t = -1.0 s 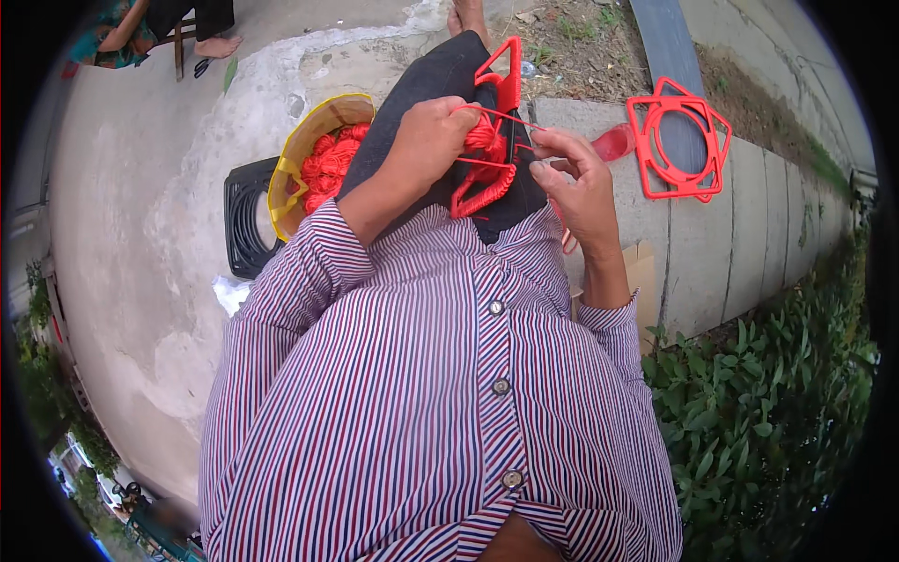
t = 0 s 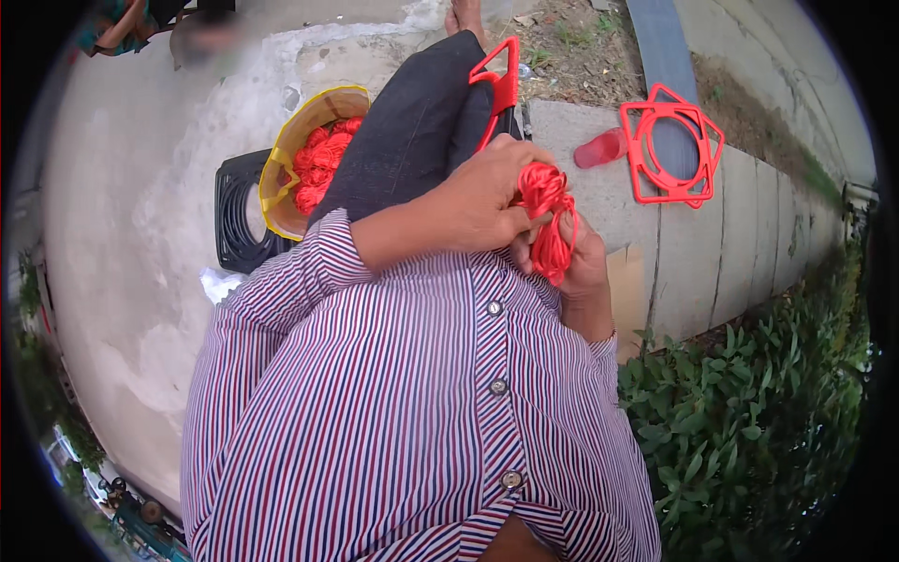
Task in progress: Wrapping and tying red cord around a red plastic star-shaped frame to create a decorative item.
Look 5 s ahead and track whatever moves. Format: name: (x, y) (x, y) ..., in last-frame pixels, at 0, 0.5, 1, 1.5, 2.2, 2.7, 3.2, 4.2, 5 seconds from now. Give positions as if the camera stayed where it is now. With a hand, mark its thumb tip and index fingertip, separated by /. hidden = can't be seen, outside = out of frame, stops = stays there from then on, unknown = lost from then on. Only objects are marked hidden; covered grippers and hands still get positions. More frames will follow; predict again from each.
bundle of red cord: (548, 218) (507, 156) (688, 174) (779, 320) (490, 147) (718, 188) (599, 210) (664, 147) (513, 167)
partly wrapped red plastic frame: (501, 101) (497, 127) (502, 127) (501, 89) (498, 112) (501, 116) (507, 95) (500, 123) (492, 120)
left hand: (532, 190)/(546, 171) (473, 158)/(485, 139) (503, 148)/(503, 130) (518, 151)/(529, 110) (489, 114)/(486, 129) (496, 135)/(496, 149) (529, 175)/(532, 150) (499, 147)/(501, 126) (483, 141)/(481, 154)
right hand: (591, 210)/(550, 212) (506, 168)/(506, 157) (743, 175)/(710, 140) (791, 292)/(792, 257) (503, 160)/(511, 125) (725, 185)/(705, 164) (625, 201)/(587, 186) (709, 143)/(684, 118) (518, 174)/(513, 150)

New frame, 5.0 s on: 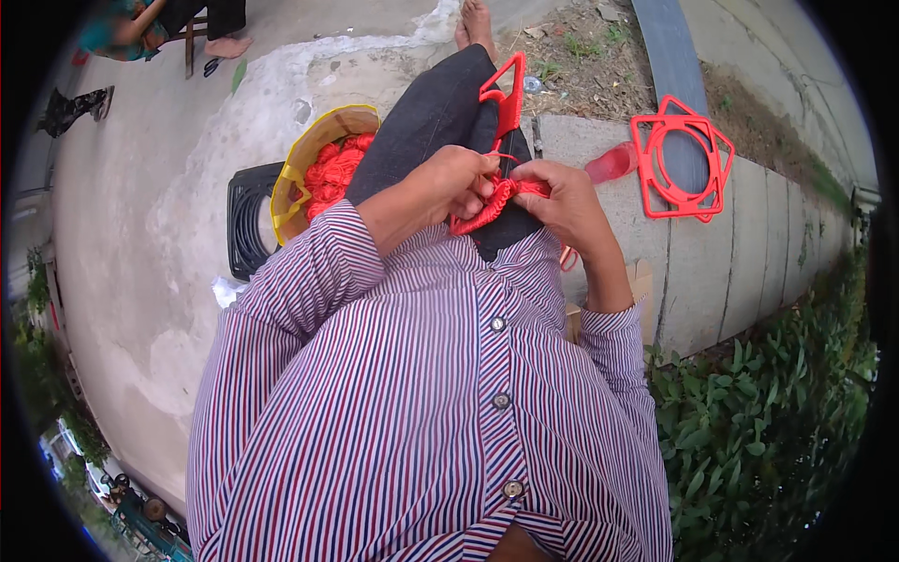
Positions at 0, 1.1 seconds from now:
bundle of red cord: (523, 188) (581, 144)
left hand: (493, 161)/(491, 175) (504, 137)/(500, 145)
right hand: (527, 196)/(523, 171) (599, 151)/(597, 121)

